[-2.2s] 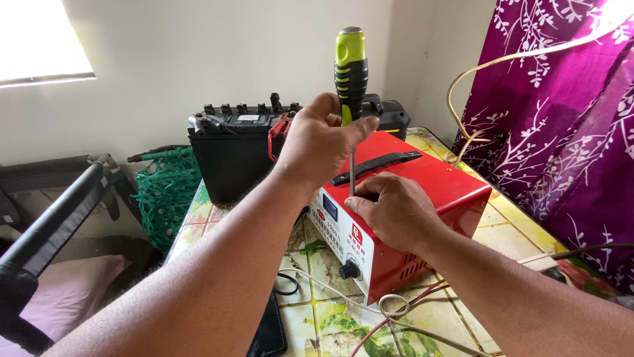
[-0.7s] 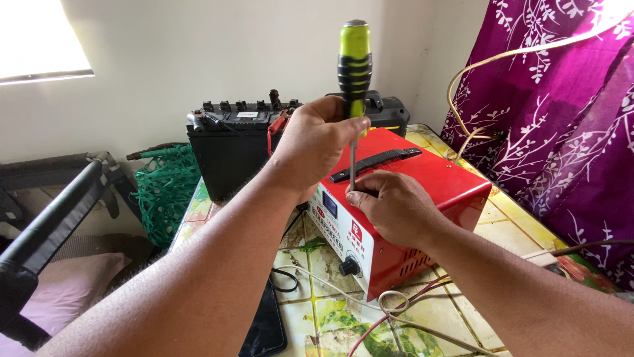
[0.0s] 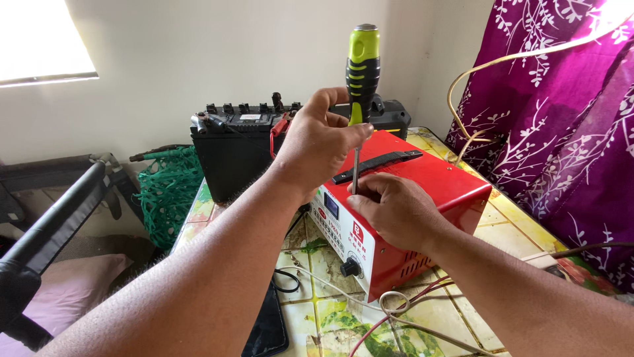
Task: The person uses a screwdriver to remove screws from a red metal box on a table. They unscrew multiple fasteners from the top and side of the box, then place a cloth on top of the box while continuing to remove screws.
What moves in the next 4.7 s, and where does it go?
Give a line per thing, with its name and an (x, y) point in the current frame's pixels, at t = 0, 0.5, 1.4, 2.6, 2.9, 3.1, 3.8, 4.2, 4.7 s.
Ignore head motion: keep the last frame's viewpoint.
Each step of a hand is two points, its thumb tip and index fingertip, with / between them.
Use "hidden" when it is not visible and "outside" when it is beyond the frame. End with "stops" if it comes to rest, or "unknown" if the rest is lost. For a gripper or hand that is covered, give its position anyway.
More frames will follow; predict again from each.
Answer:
green and black screwdriver: (360, 102) (350, 103) (345, 104) (204, 223) (208, 227) (206, 227) (235, 178) (331, 110) (478, 89)
left hand: (365, 128)/(352, 103) (374, 119)/(360, 127) (368, 118)/(364, 120) (236, 220)/(230, 218) (238, 222)/(234, 222) (238, 223)/(234, 225) (270, 180)/(268, 180) (370, 124)/(361, 134) (428, 168)/(396, 145)
right hand: (351, 201)/(354, 193) (351, 201)/(353, 194) (352, 200)/(354, 196) (300, 241)/(301, 238) (320, 252)/(315, 248) (320, 256)/(315, 251) (348, 249)/(352, 244) (395, 196)/(404, 176) (457, 158)/(451, 162)

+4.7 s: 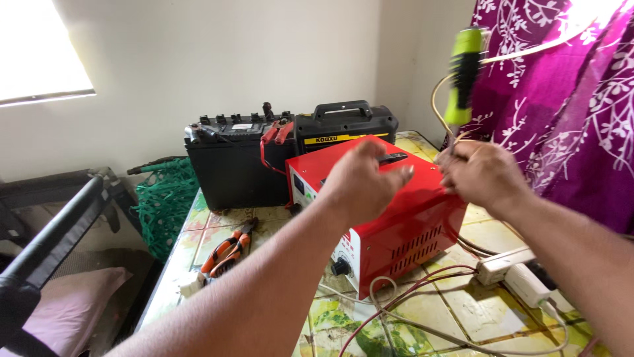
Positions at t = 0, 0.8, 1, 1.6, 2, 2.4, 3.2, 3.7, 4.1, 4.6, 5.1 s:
green and black screwdriver: (462, 94) (471, 101) (473, 108) (457, 107) (441, 107) (454, 98) (444, 98) (445, 98) (446, 100) (455, 101) (463, 100)
red metal box with handle: (388, 213) (394, 207) (394, 211) (401, 226) stops
left hand: (413, 172)/(384, 150) (372, 206)/(331, 193) (359, 192)/(343, 188) (367, 156)/(333, 133) (453, 105)/(443, 97) (467, 100)/(456, 86) (455, 99)/(443, 86) (455, 101)/(444, 88) (457, 102)/(445, 91) (471, 106)/(450, 91) (485, 120)/(464, 114)
right hand: (444, 161)/(440, 165) (452, 146)/(444, 163) (456, 154)/(445, 175) (449, 178)/(441, 197) (434, 178)/(425, 193) (466, 198)/(451, 185) (452, 201)/(439, 190) (457, 213)/(444, 202) (457, 212)/(443, 200) (442, 191)/(442, 197) (441, 193)/(446, 201)

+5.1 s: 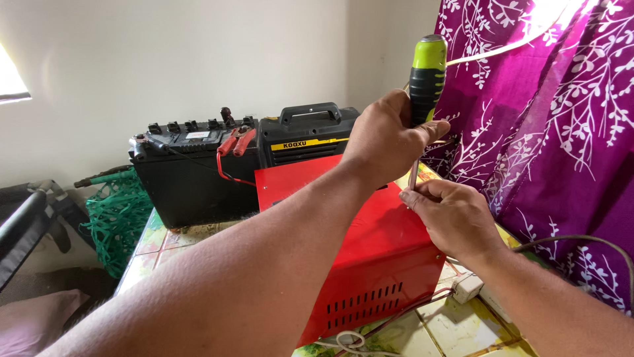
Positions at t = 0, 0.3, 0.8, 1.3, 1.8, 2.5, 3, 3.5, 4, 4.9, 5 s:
green and black screwdriver: (423, 105) (419, 106) (416, 109) (415, 108) (419, 105) (421, 106) (423, 107) (416, 109) (415, 108) (408, 110) (410, 109)
left hand: (443, 127)/(424, 120) (440, 121)/(440, 112) (435, 134)/(416, 129) (437, 136)/(411, 127) (435, 116)/(434, 111) (437, 134)/(417, 125) (435, 127)/(417, 126) (439, 130)/(422, 125) (435, 131)/(423, 138) (429, 129)/(415, 121) (438, 126)/(425, 118)
right hand: (407, 197)/(411, 204) (407, 194)/(408, 199) (406, 196)/(408, 195) (403, 194)/(405, 192) (411, 186)/(408, 184) (406, 186)/(411, 182) stops

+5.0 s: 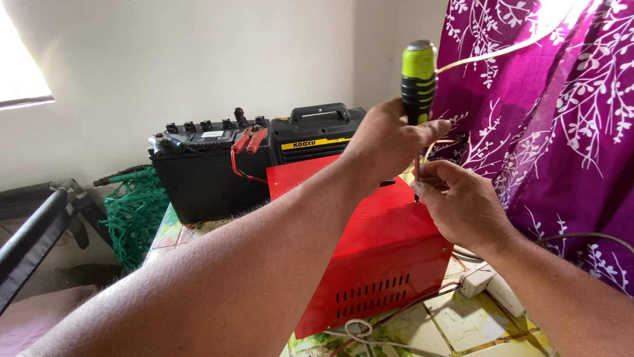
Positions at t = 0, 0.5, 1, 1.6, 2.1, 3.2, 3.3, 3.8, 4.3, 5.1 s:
green and black screwdriver: (417, 107) (424, 110) (425, 113) (422, 112) (345, 122) (293, 171) stops
left hand: (445, 123)/(432, 116) (451, 130)/(433, 124) (448, 135)/(440, 133) (444, 138)/(424, 127) (374, 130)/(371, 133) (317, 164)/(316, 168) stops
right hand: (417, 185)/(416, 176) (413, 185)/(417, 179) (415, 184)/(416, 177) (412, 187)/(418, 179) (415, 205)/(419, 204) (415, 197)/(427, 198) (415, 196)/(426, 198) (416, 201)/(430, 202) (421, 198)/(430, 202) (420, 197)/(425, 196)

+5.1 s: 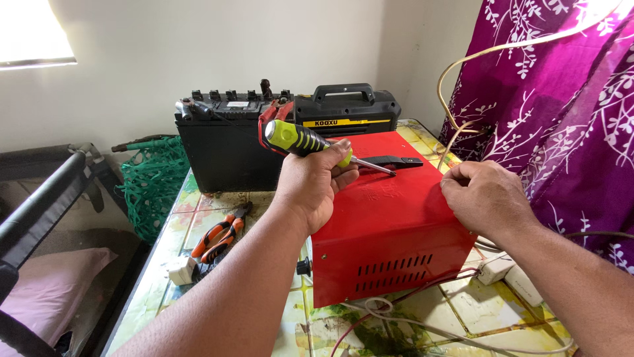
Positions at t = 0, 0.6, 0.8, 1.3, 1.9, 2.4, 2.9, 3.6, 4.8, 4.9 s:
green and black screwdriver: (319, 146) (323, 146) (323, 145) (323, 146) (203, 179) (187, 229) (205, 245) (214, 251) (236, 213) (251, 205)
left hand: (345, 142)/(345, 144) (352, 145)/(349, 146) (352, 145)/(349, 145) (353, 148)/(350, 147) (217, 160)/(227, 166) (207, 210)/(216, 213) (224, 226)/(227, 223) (232, 235)/(236, 229) (253, 200)/(261, 195) (266, 192)/(274, 188)
right hand: (446, 183)/(450, 183) (449, 183)/(447, 180) (444, 184)/(450, 184) (448, 182)/(453, 185) (449, 177)/(454, 177) (406, 187)/(404, 197) (289, 272)/(294, 265) (313, 249)/(319, 252) (430, 166)/(441, 157) (449, 164)/(469, 151)

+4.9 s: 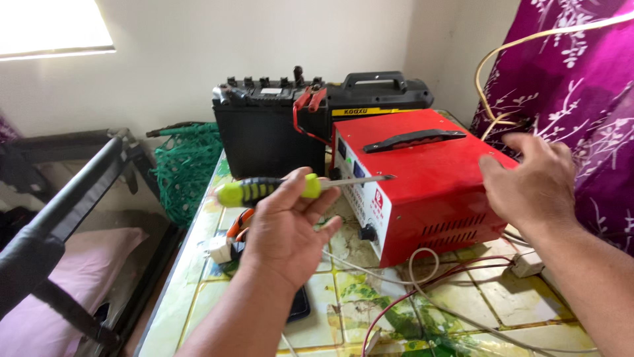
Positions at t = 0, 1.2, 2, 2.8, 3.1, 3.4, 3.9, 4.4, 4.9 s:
green and black screwdriver: (284, 188) (320, 148) (306, 138) (438, 277) (452, 304) (451, 317) (456, 322) (463, 325) (476, 316)
red metal box with handle: (420, 182) (411, 184) (403, 186) stops
left hand: (300, 176)/(306, 173) (343, 133)/(342, 133) (348, 134)/(340, 126) (442, 324)/(443, 239) (473, 279)/(462, 280) (482, 301)/(466, 296) (480, 303)/(476, 297) (475, 297)/(480, 300) (462, 276)/(487, 288)
right hand: (486, 154)/(508, 141) (505, 194)/(496, 193) (472, 209)/(470, 210) (465, 219)/(453, 226) (472, 231)/(462, 238) (464, 237)/(454, 250) (464, 239)/(449, 250) (467, 238)/(451, 249) (466, 230)/(443, 245)

